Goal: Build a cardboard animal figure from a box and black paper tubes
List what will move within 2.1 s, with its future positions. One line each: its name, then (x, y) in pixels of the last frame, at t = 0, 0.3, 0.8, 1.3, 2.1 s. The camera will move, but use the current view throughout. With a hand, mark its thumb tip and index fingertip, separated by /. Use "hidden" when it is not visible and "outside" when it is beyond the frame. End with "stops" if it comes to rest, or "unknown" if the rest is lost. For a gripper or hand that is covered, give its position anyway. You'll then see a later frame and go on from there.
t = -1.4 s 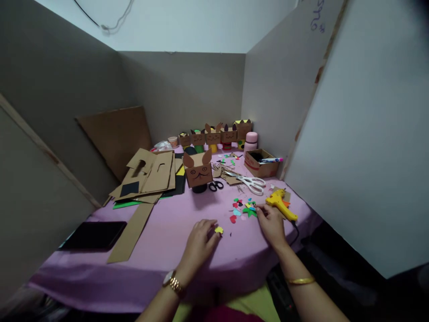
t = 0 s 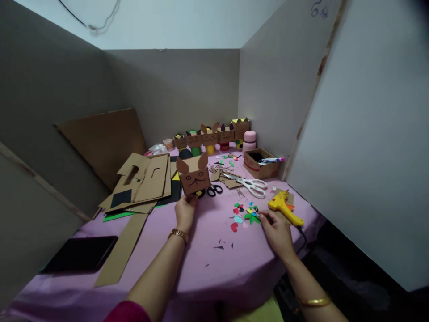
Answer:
yellow flower cutout: (198, 193) (219, 225) (221, 233) stops
yellow hot glue gun: (284, 207) (284, 207) (281, 203) (296, 195) (273, 206)
small cardboard mat: (282, 205) (282, 205) (282, 205) (289, 197) (254, 200)
left hand: (198, 195)/(196, 197) (216, 228)/(216, 233) (217, 235)/(219, 239) (216, 240)/(220, 233) (217, 237)/(221, 233)
right hand: (261, 215)/(257, 215) (266, 212)/(262, 211) (284, 210)/(284, 203) (291, 205)/(296, 199) (275, 206)/(269, 203)

